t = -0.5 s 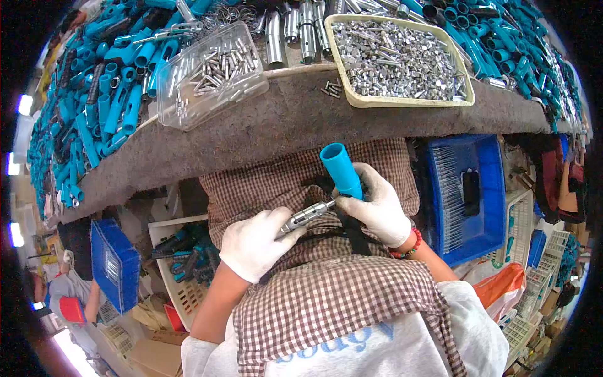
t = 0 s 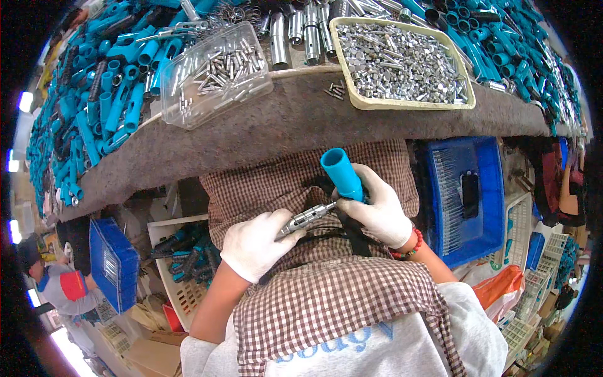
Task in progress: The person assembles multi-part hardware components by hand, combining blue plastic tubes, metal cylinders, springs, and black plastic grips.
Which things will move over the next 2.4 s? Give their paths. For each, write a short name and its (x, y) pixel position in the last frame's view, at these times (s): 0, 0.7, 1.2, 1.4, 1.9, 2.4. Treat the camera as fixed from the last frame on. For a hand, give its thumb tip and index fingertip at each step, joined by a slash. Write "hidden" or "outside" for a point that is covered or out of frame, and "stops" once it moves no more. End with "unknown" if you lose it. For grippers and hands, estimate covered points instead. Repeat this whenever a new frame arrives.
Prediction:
blue plastic tube: (343, 175) (360, 187) (324, 207) (328, 207) (322, 206) (311, 196)
metal cylinder assembly: (306, 219) (290, 207) hidden hidden hidden hidden
left hand: (300, 237)/(282, 226) (283, 226)/(267, 214) (308, 227)/(295, 190) (304, 236)/(291, 189) (315, 232)/(306, 198) (301, 225)/(286, 197)
right hand: (340, 204)/(340, 172) (372, 198)/(363, 169) (346, 220)/(336, 188) (343, 225)/(331, 190) (336, 212)/(339, 185) (398, 52)/(401, 49)

